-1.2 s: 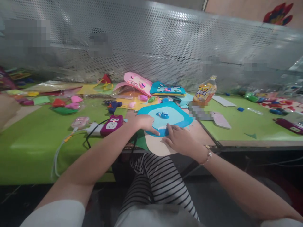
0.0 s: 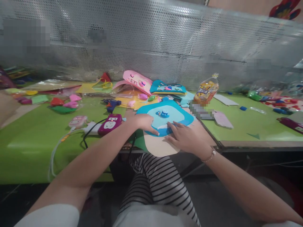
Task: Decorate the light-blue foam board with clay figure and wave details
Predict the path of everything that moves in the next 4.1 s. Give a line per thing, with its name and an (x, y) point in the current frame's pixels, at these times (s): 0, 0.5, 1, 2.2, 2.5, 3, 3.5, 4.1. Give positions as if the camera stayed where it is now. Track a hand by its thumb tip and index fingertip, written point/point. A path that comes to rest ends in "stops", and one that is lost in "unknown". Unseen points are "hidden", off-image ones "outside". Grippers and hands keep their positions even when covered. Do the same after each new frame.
right hand: (166, 138)/(168, 125) (166, 135)/(162, 125) (169, 131)/(165, 122) (169, 133)/(164, 126) (169, 132)/(164, 123) (165, 132)/(165, 125) (171, 133)/(169, 125) (168, 135)/(169, 124)

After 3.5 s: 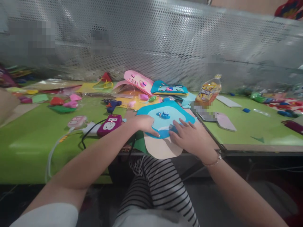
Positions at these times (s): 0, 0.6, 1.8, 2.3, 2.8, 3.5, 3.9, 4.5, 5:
right hand: (171, 135)/(170, 126) (169, 136)/(170, 125) (167, 137)/(160, 136) (167, 135)/(158, 128) (173, 130)/(162, 126) (167, 137)/(160, 129) stops

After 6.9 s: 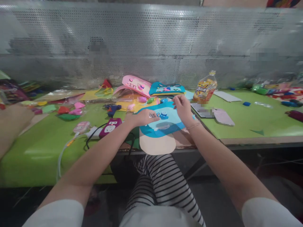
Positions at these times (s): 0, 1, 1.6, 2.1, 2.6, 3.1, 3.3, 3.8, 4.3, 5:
left hand: (161, 119)/(156, 121) (166, 134)/(167, 126) (166, 135)/(166, 126) (166, 135)/(166, 126) (166, 133)/(165, 126) (166, 133)/(165, 126) (165, 134)/(165, 126) (165, 132)/(165, 126) stops
right hand: (175, 100)/(172, 102) (174, 132)/(168, 125) (178, 132)/(170, 124) (174, 135)/(167, 127) (176, 136)/(171, 129) (179, 131)/(172, 121) (174, 135)/(168, 128) (177, 133)/(175, 126) (171, 135)/(167, 127) (180, 130)/(175, 127)

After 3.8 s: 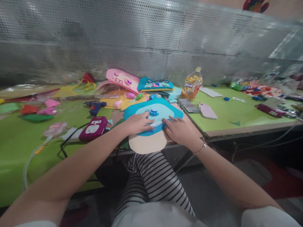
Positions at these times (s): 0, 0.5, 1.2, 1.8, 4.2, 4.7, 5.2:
left hand: (154, 128)/(155, 122) (155, 127)/(154, 123) (155, 127)/(154, 123) (155, 126)/(154, 123) (156, 129)/(155, 124) (157, 129)/(155, 124) (155, 121)/(152, 111)
right hand: (166, 128)/(164, 121) (161, 131)/(157, 123) (169, 125)/(165, 122) (172, 124)/(164, 119) unknown

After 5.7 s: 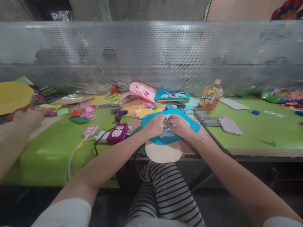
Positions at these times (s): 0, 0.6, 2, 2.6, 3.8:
left hand: (166, 126)/(166, 121) (167, 127)/(166, 124) (172, 138)/(174, 133) stops
right hand: (165, 124)/(165, 127) (167, 127)/(167, 127) (185, 132)/(176, 129) (181, 136)/(174, 133) (182, 139)/(176, 131)

